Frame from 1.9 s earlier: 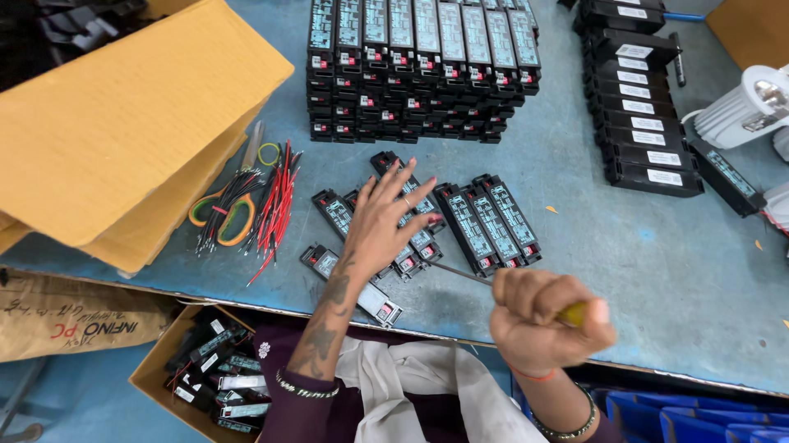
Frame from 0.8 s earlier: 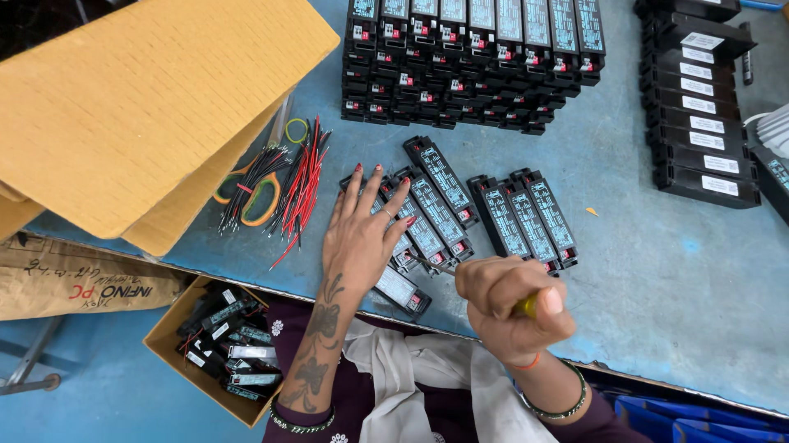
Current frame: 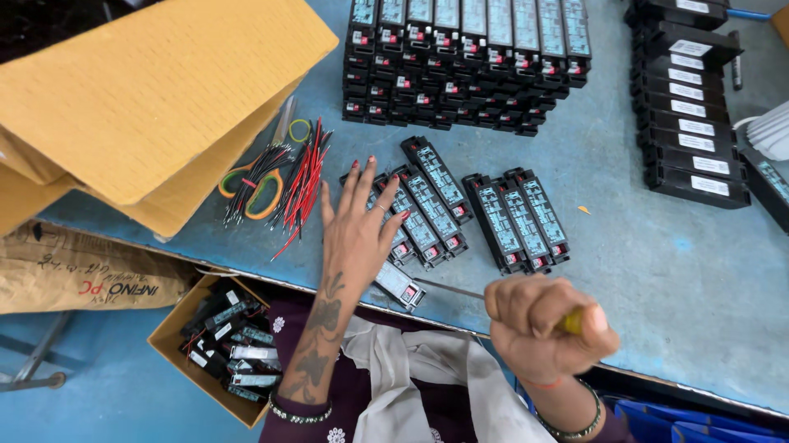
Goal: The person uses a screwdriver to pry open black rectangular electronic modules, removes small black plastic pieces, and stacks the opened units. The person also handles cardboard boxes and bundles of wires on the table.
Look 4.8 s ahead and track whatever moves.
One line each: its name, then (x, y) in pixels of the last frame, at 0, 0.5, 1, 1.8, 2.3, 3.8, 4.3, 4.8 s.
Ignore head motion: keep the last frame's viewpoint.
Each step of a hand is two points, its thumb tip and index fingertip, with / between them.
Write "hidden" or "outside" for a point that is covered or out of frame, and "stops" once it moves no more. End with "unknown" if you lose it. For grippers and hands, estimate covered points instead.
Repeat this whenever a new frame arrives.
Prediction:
yellow-handled screwdriver: (518, 308) (513, 331) (511, 330) (614, 292) (666, 272) stops
set of three black modules: (517, 221) (517, 221) (517, 221) (517, 221) (517, 221) (542, 75) outside (545, 2)
black rectangular module: (388, 279) (372, 269) (370, 270) (382, 278) (395, 271) (386, 277) stops
left hand: (402, 215)/(394, 177) (411, 236)/(396, 195) (410, 235)/(394, 196) (408, 240)/(396, 196) (415, 240)/(406, 197) (395, 241)/(396, 216) (390, 239)/(393, 218) (388, 240)/(391, 219)
right hand: (600, 311)/(548, 332) (582, 329)/(537, 349) (569, 323)/(527, 344) (658, 227)/(663, 253) (593, 215)/(608, 197) (532, 114)/(575, 44) outside outside

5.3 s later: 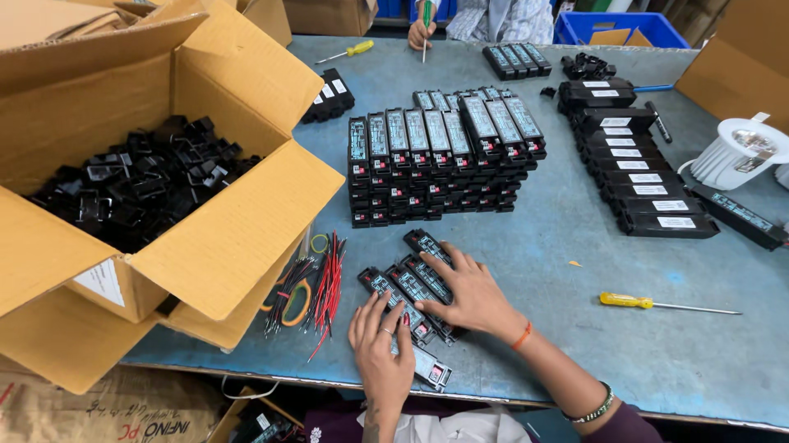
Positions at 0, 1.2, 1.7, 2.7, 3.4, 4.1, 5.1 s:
set of three black modules: (423, 285) (451, 271) (460, 273) (465, 261) (469, 258) (430, 114) (444, 130)
left hand: (402, 324)/(399, 302) (405, 321)/(403, 301) (479, 310)/(459, 253) (501, 283)/(438, 246) (495, 279)/(444, 236) (456, 133)/(401, 74) (473, 178)/(446, 121)
right hand: (417, 308)/(425, 252) (461, 289)/(480, 240) (506, 309)/(505, 269) (532, 297)/(498, 276) (540, 282)/(510, 258) (536, 285)/(516, 270) (536, 285)/(515, 272)

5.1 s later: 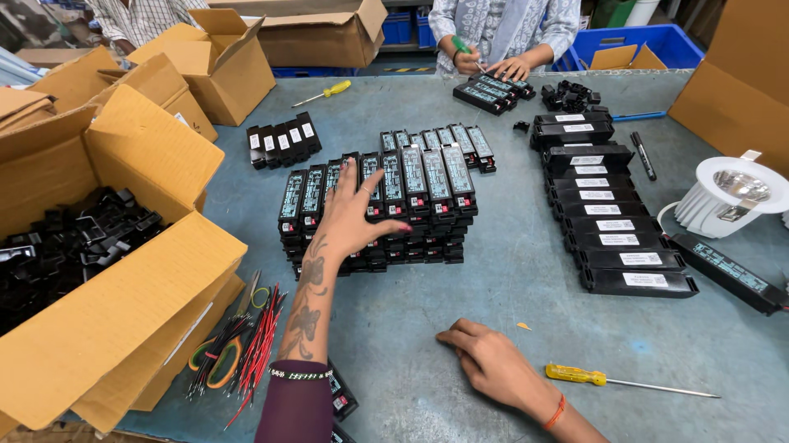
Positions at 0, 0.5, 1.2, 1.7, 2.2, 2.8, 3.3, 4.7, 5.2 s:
black rectangular module: (338, 391) (338, 391) (317, 369) (334, 373) (344, 370) (294, 201) (327, 178) (318, 186) (318, 186)
black rectangular module: (339, 434) (339, 434) (317, 415) (306, 382) (320, 374) (270, 205) (306, 180) (297, 187) (297, 187)
set of three black modules: (613, 225) (613, 225) (613, 225) (613, 225) (613, 225) (613, 225) (613, 225) (591, 202) (596, 209)
pair of black modules: (634, 269) (634, 269) (634, 269) (634, 269) (634, 269) (634, 269) (634, 269) (616, 256) (623, 261)
left hand: (403, 232)/(375, 172) (384, 247)/(365, 193) (361, 435)/(293, 409) (371, 399)/(306, 359) (367, 391)/(310, 357) (312, 227)/(295, 197) (337, 190)/(330, 169) unknown
right hand: (463, 355)/(442, 337) (454, 355)/(442, 341) (309, 392)/(299, 350) (357, 394)/(342, 357) (378, 368)/(367, 337) (384, 367)/(374, 341) (385, 366)/(376, 342) (584, 211)/(598, 191) (580, 216)/(591, 190)

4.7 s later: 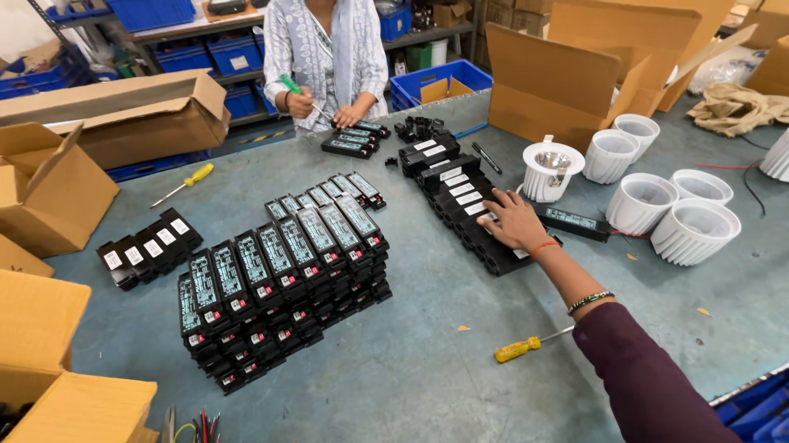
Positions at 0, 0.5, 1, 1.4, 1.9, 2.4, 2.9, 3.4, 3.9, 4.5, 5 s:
set of three black modules: (478, 212) (484, 216) (481, 258) (428, 325) (399, 375) (385, 382) (394, 377) (384, 377) outside outside outside
pair of black modules: (512, 249) (517, 250) (512, 289) (466, 361) (450, 418) (437, 423) outside outside outside outside outside
right hand: (476, 220)/(479, 201) (474, 225)/(474, 202) (463, 259)/(465, 231) (410, 332)/(407, 292) (431, 361)/(423, 315) (462, 436)/(440, 371) outside/(443, 420) outside outside/(358, 414) outside/(297, 409) outside/(307, 406)

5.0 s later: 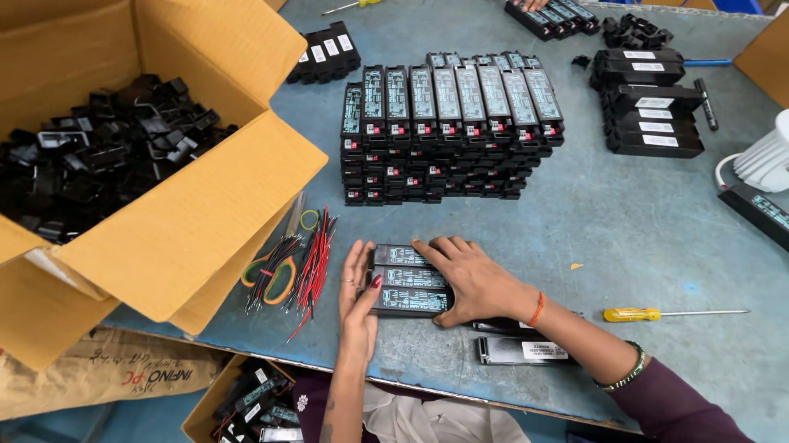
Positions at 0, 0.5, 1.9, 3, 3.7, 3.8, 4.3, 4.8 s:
set of three black modules: (411, 279) (421, 283) (412, 285) (412, 285) (419, 280) (421, 274) (412, 290) (466, 271)
pair of black modules: (526, 341) (526, 341) (523, 332) (441, 357) (430, 345) (436, 337) (468, 301) (459, 331)
left hand: (377, 284)/(358, 242) (399, 279)/(392, 255) (472, 348)/(488, 305) (407, 393)/(415, 328) (408, 283)/(401, 245) (407, 277)/(399, 243) (386, 292)/(372, 285) (462, 352)/(452, 364)
right hand: (440, 323)/(417, 240) (447, 332)/(421, 245) (563, 326)/(503, 294) (464, 366)/(462, 323) (409, 385)/(393, 343) (421, 374)/(400, 339) (494, 327)/(504, 276) (470, 292)/(477, 236)

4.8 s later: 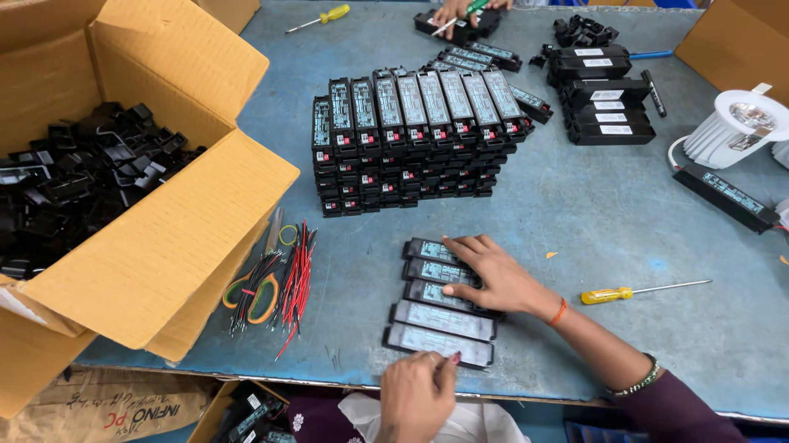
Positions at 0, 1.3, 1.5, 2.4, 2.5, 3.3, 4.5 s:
yellow-handled screwdriver: (639, 290) (639, 290) (608, 281) (546, 298) (533, 307) (524, 324) (524, 280)
set of three black modules: (441, 273) (412, 264) (390, 281) (395, 273) stops
pair of black modules: (441, 333) (405, 326) (377, 333) stops
left hand: (445, 354)/(436, 368) (439, 275)/(441, 244) (444, 272)/(422, 244) (425, 261)/(429, 241) (432, 261)/(436, 253) (441, 264)/(446, 258) (442, 267)/(448, 250)
right hand: (447, 293)/(448, 237) (483, 341)/(493, 290) (550, 292)/(572, 266) (558, 318)/(553, 300) (552, 323)/(543, 304) (541, 326)/(527, 313) (541, 290)/(517, 273)

